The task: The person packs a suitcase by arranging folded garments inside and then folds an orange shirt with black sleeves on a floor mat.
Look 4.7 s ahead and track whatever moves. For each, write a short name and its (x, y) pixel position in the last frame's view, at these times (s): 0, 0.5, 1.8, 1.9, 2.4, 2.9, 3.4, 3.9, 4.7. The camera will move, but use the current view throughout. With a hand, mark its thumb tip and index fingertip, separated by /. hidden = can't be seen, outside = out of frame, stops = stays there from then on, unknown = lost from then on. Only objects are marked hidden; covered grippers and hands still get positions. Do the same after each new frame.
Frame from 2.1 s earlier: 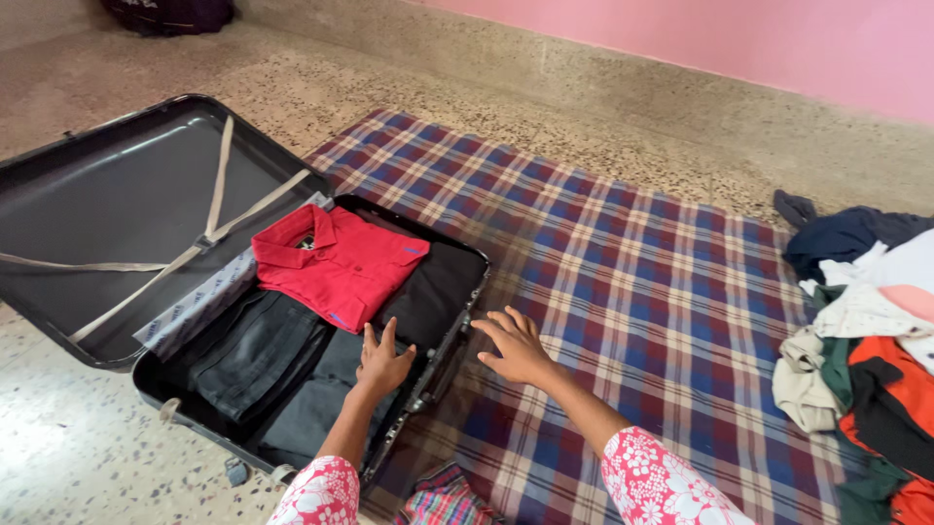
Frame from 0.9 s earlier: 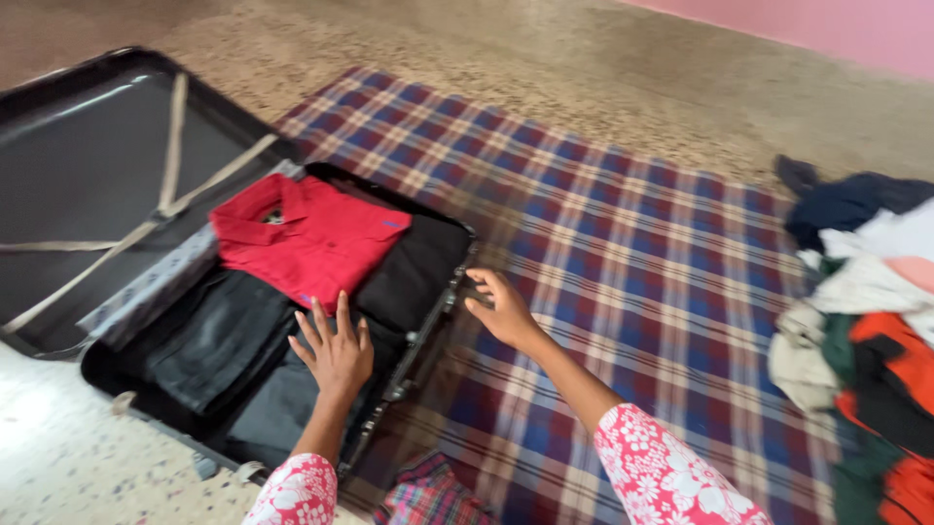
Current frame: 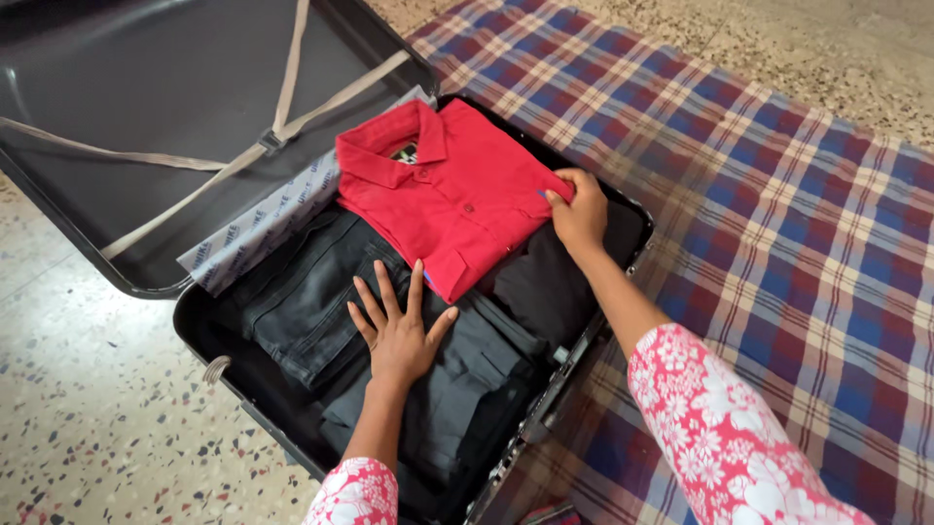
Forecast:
left hand: (456, 313)/(416, 266) (460, 316)/(427, 268) outside outside outside outside outside outside outside/(767, 524)
right hand: (548, 190)/(559, 175) (543, 226)/(582, 165) outside outside outside outside outside outside outside

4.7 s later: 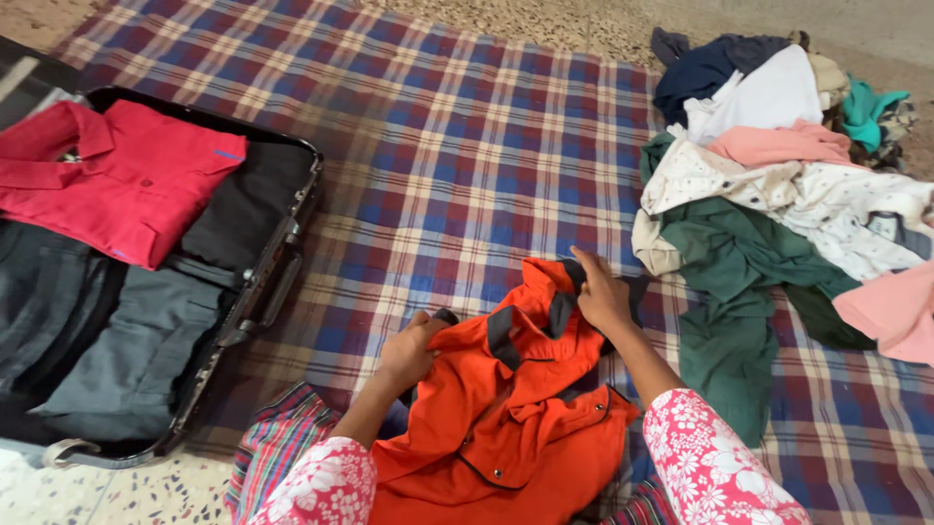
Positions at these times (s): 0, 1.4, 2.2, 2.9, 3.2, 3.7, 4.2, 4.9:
orange shirt with black sleeves: (499, 416) (484, 471) (481, 511) hidden hidden hidden (556, 448) (490, 343)
left hand: (439, 354)/(445, 326) (359, 358)/(350, 345) (311, 315)/(299, 308) unknown
right hand: (586, 285)/(576, 249) (581, 367)/(564, 352) (670, 369)/(682, 347) outside unknown

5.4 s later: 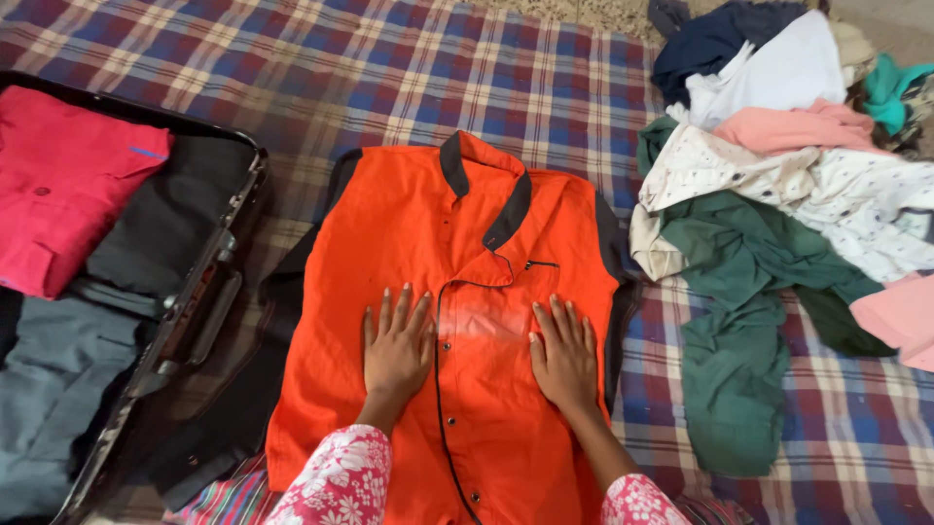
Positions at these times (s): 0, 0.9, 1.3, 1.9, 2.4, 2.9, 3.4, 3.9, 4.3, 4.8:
orange shirt with black sleeves: (464, 338) (464, 338) (452, 332) (458, 334) (457, 331) (450, 336) (461, 335) (460, 334) (448, 325) (468, 320)
left hand: (431, 327)/(424, 293) (434, 317)/(426, 279) (433, 320)/(424, 283) (430, 320)/(421, 283) (431, 319)/(422, 282) (430, 324)/(423, 286) (425, 326)/(417, 287) (436, 305)/(424, 280) (568, 319)/(576, 285) (567, 321)/(572, 291)
right hand: (532, 335)/(541, 303) (615, 306)/(630, 299) (600, 310)/(624, 305) (676, 288)/(679, 287) (533, 324)/(527, 315) (542, 315)/(557, 295) (697, 283)/(696, 283) (682, 278)/(693, 269) (658, 322)/(681, 286) (785, 298)/(826, 283)

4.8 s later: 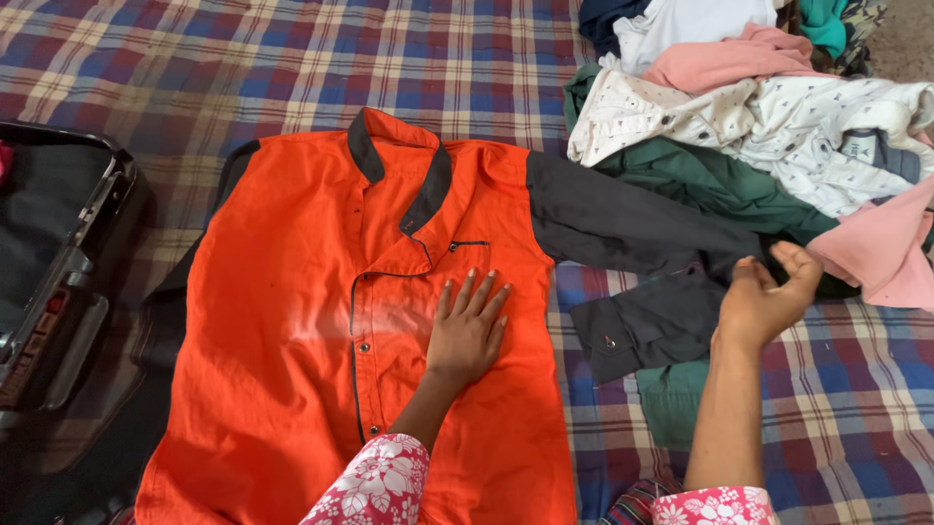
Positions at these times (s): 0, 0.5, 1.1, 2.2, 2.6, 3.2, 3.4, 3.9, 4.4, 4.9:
orange shirt with black sleeves: (372, 338) (371, 343) (371, 343) (371, 343) (384, 343) (405, 340) (396, 329) (380, 330) (378, 331) (388, 326)
left hand: (502, 318)/(505, 283) (502, 321)/(506, 284) (482, 330)/(492, 285) (308, 372)/(298, 318) (258, 363)/(227, 309) (331, 360)/(312, 310) (311, 366)/(299, 322) (205, 360)/(192, 329) (309, 352)/(301, 332) (256, 330)/(261, 332)
right hand: (734, 264)/(775, 243) (595, 296)/(584, 271) (480, 301)/(481, 262) (476, 300)/(479, 277) (485, 299)/(486, 276) (350, 296)/(363, 260) (321, 304)/(326, 267) stops

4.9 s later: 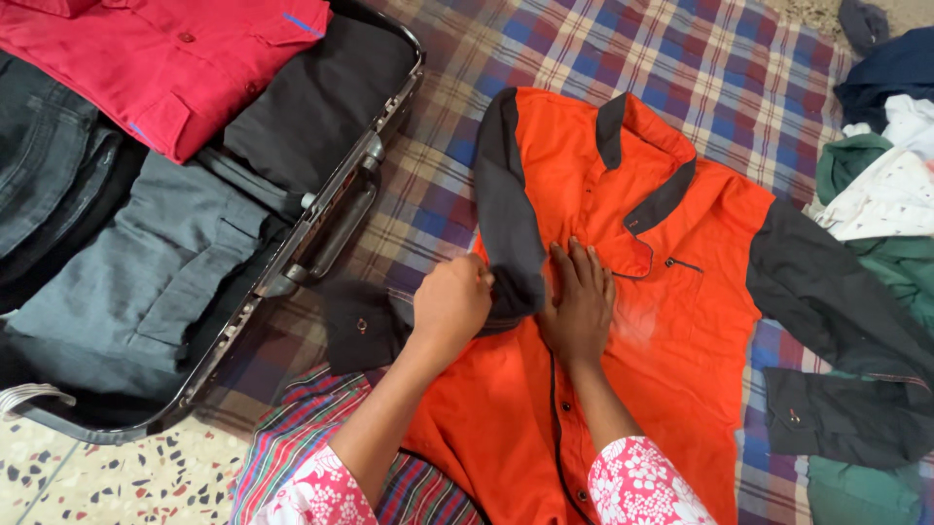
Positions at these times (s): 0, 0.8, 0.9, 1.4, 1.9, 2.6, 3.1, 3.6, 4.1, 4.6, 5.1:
orange shirt with black sleeves: (591, 324) (582, 324) (581, 324) (582, 324) (585, 323) (590, 326) (603, 305) (606, 311) (578, 318) stops
left hand: (486, 274)/(482, 276) (407, 214)/(397, 186) (394, 193)/(380, 160) (421, 220)/(402, 168) (349, 174)/(285, 132) (479, 259)/(476, 215) (411, 182)/(387, 130) (432, 189)/(414, 152) (494, 250)/(499, 206) (505, 289)/(465, 269) (465, 269)/(462, 254)
right hand: (544, 281)/(558, 242) (537, 276)/(553, 246) (536, 277)/(552, 245) (537, 277)/(554, 247) (538, 277)/(555, 247) (542, 283)/(560, 251) (505, 142)/(518, 115) (494, 126)/(501, 107) (552, 263)/(571, 235) (572, 264)/(577, 240) (578, 268)/(580, 243)

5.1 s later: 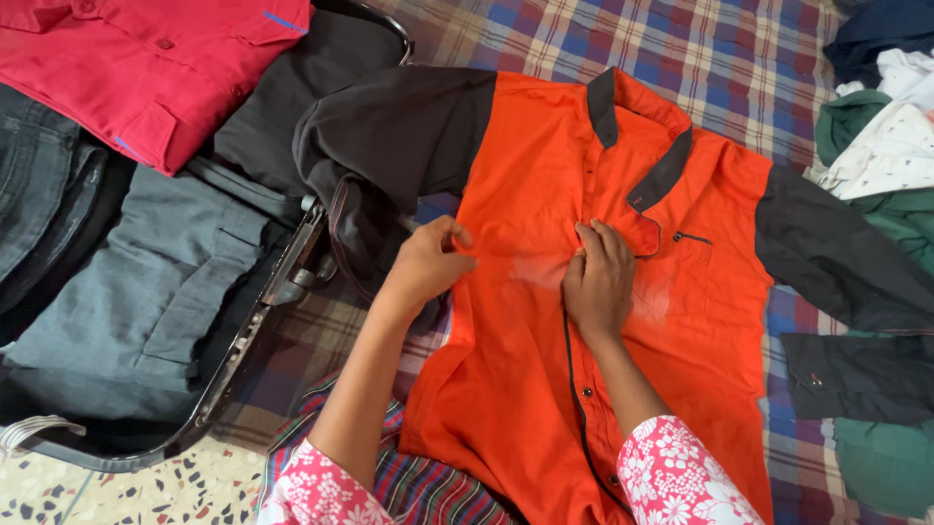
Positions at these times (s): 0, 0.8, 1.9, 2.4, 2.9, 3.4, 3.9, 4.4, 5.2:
orange shirt with black sleeves: (587, 309) (581, 312) (583, 330) stops
left hand: (468, 263)/(463, 248) (427, 232)/(407, 187) (528, 355)/(545, 314) (565, 372)/(571, 330) (580, 333)/(564, 318) (563, 330)/(566, 331) (558, 342)/(562, 340) (556, 343)/(560, 340) (535, 308)/(543, 267)
right hand: (582, 252)/(581, 227) (579, 255)/(580, 229) (555, 353)/(586, 305) (580, 343)/(587, 334) (586, 333)/(591, 325) (579, 346)/(586, 340) (580, 348)/(583, 339) (586, 339)/(578, 330) (623, 286)/(629, 253)

